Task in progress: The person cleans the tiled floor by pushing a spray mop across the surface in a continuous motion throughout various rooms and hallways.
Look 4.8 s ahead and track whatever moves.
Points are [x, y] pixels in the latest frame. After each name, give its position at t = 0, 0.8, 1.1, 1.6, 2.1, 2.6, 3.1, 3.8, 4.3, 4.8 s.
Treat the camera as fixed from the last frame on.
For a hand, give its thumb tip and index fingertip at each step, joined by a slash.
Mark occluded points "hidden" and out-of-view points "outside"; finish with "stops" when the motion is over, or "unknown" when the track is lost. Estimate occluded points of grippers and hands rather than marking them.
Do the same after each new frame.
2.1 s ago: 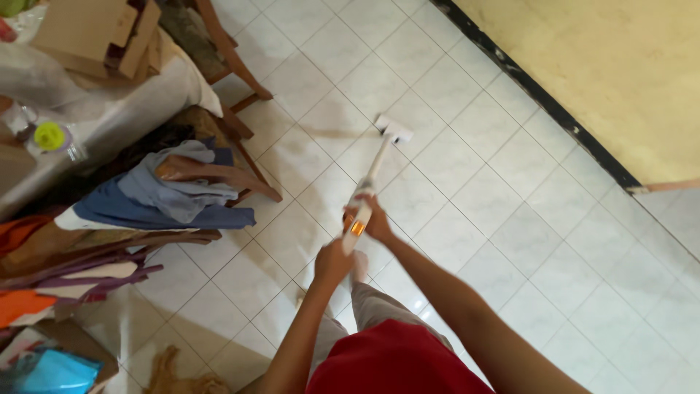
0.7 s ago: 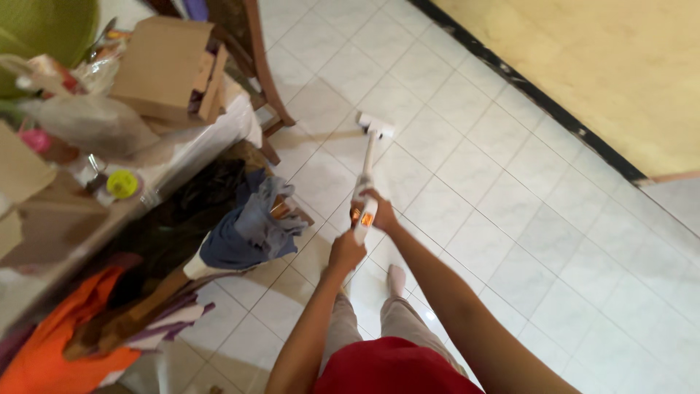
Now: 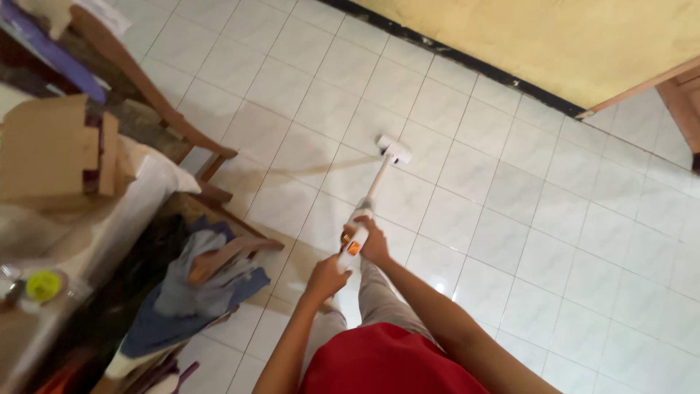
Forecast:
white and orange stick vacuum (spray mop): [365, 206] [452, 155] [462, 119] [473, 87] [467, 128] [490, 64] [431, 162] [408, 89] [411, 31] [430, 133]
left hand: [350, 272]/[343, 262] [441, 219]/[445, 207] [418, 197]/[419, 193] [411, 144]/[412, 143] [422, 145]/[424, 147] [407, 145]/[408, 147] [408, 181]/[409, 181] [380, 165]/[381, 164] [362, 139]/[364, 140] [398, 168]/[399, 168]
right hand: [345, 231]/[355, 221] [450, 199]/[445, 208] [458, 159]/[458, 173] [477, 141]/[476, 124] [463, 194]/[467, 171] [489, 86]/[480, 108] [453, 209]/[452, 228] [425, 136]/[417, 122] [418, 55]/[425, 77] [449, 169]/[455, 191]

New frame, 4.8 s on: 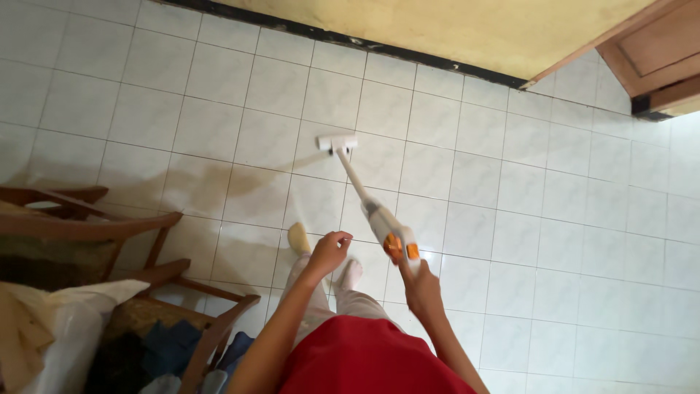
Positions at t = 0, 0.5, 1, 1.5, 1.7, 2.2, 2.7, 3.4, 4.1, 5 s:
white and orange stick vacuum (spray mop): [372, 209] [350, 147] [273, 72] [283, 145] [315, 215] [282, 242] [162, 188] [226, 176] [186, 139] [212, 90]
left hand: [348, 240]/[350, 236] [330, 240]/[332, 236] [290, 215]/[292, 213] [304, 223]/[306, 219] [321, 235]/[323, 230] [307, 247]/[308, 239] [213, 208]/[194, 202] [267, 199]/[263, 191] [249, 194]/[231, 182] [261, 158]/[255, 147]
right hand: [399, 253]/[410, 266] [369, 185]/[373, 198] [296, 101]/[302, 115] [317, 178]/[333, 192] [362, 248]/[381, 262] [342, 273]/[351, 271] [225, 204]/[203, 201] [263, 208]/[278, 213] [230, 166]/[248, 182] [242, 123]/[258, 144]

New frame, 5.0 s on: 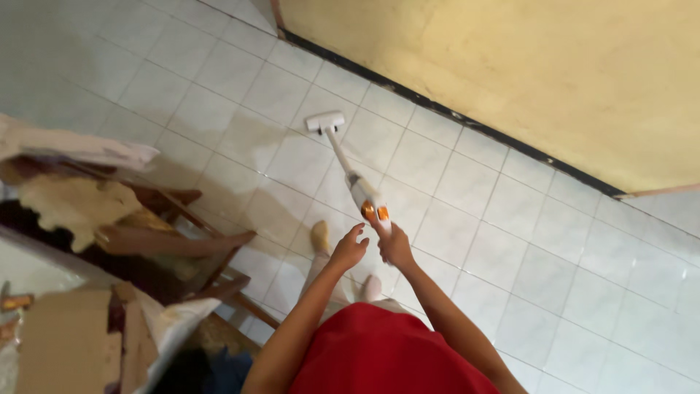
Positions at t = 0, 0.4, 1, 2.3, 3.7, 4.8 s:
white and orange stick vacuum (spray mop): [354, 181] [326, 93] [379, 208] [390, 166] [306, 182] [313, 177]
left hand: [367, 240]/[362, 224] [335, 196]/[331, 183] [376, 238]/[374, 223] [368, 226]/[367, 213] [306, 179]/[302, 176] [335, 183]/[348, 195]
right hand: [373, 219]/[377, 236] [340, 117]/[343, 134] [404, 256]/[401, 267] [399, 205]/[393, 221] [339, 216]/[350, 229] [375, 206]/[362, 197]

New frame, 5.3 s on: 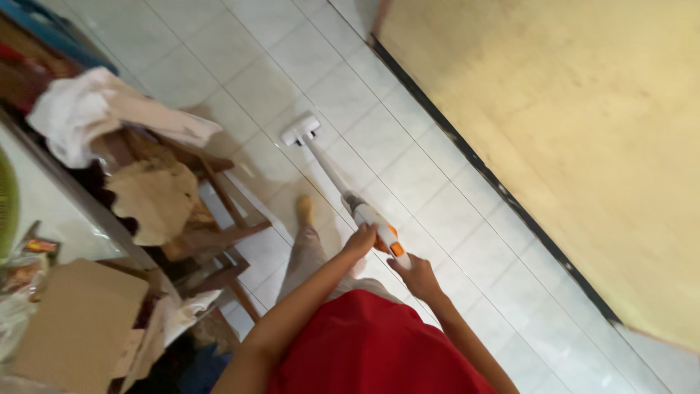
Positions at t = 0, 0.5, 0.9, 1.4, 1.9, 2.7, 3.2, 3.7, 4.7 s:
white and orange stick vacuum (spray mop): [352, 202] [226, 116] [271, 128] [380, 205] [312, 126] [354, 122] [319, 36] [399, 135] outside
left hand: [377, 222]/[372, 226] [266, 141]/[269, 146] [297, 140]/[289, 142] [404, 227]/[397, 221] [335, 147]/[336, 151] [367, 143]/[366, 153] [334, 101]/[329, 100] [402, 148]/[394, 142] [370, 74]/[364, 73]
right hand: [390, 261]/[397, 268] [264, 147]/[282, 149] [309, 160]/[333, 157] [417, 267]/[425, 281] [342, 172]/[345, 181] [379, 170]/[388, 177] [334, 74]/[350, 94] [425, 177]/[432, 193] [373, 31]/[380, 52]

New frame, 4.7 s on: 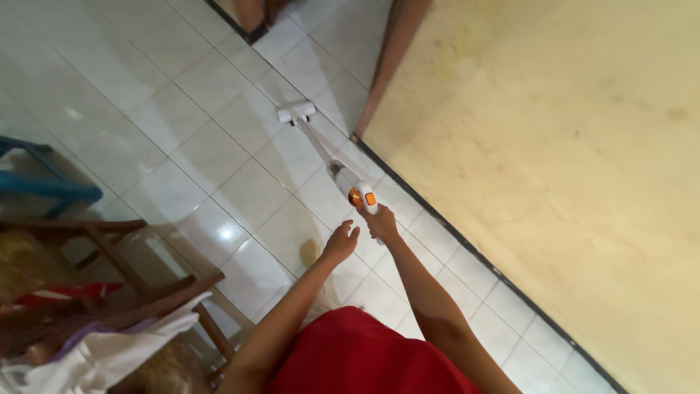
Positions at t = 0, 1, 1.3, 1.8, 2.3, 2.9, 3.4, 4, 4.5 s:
white and orange stick vacuum (spray mop): [336, 171] [281, 85] [291, 87] [308, 162] [175, 169] [210, 140] [142, 109] [269, 83] [268, 53]
left hand: [358, 229]/[351, 222] [322, 175]/[314, 173] [328, 161]/[320, 161] [321, 157]/[314, 159] [214, 165]/[208, 167] [238, 142]/[249, 152] [212, 145]/[209, 148] [284, 105]/[282, 109] [298, 90]/[293, 95]
right hand: [357, 205]/[365, 217] [302, 101]/[317, 104] [328, 98]/[339, 99] [367, 170]/[375, 168] [231, 175]/[240, 176] [240, 142]/[266, 151] [180, 123]/[205, 128] [313, 100]/[327, 111] [306, 71]/[318, 81]

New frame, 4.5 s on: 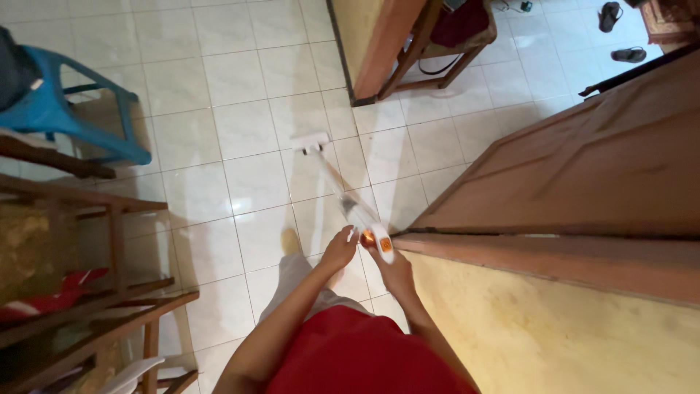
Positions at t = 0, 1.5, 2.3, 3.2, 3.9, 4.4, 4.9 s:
white and orange stick vacuum (spray mop): [349, 205] [308, 120] [314, 113] [256, 22] [286, 7] outside outside
left hand: [357, 232]/[352, 226] [326, 136]/[325, 137] [314, 120]/[307, 122] [274, 70]/[270, 75] [273, 65]/[271, 70] [288, 50]/[284, 55] [290, 7]/[284, 15]
right hand: [370, 248]/[377, 253] [332, 146]/[339, 150] [354, 109]/[358, 110] [294, 36]/[312, 48] [308, 31]/[336, 43] [326, 21]/[353, 34] outside

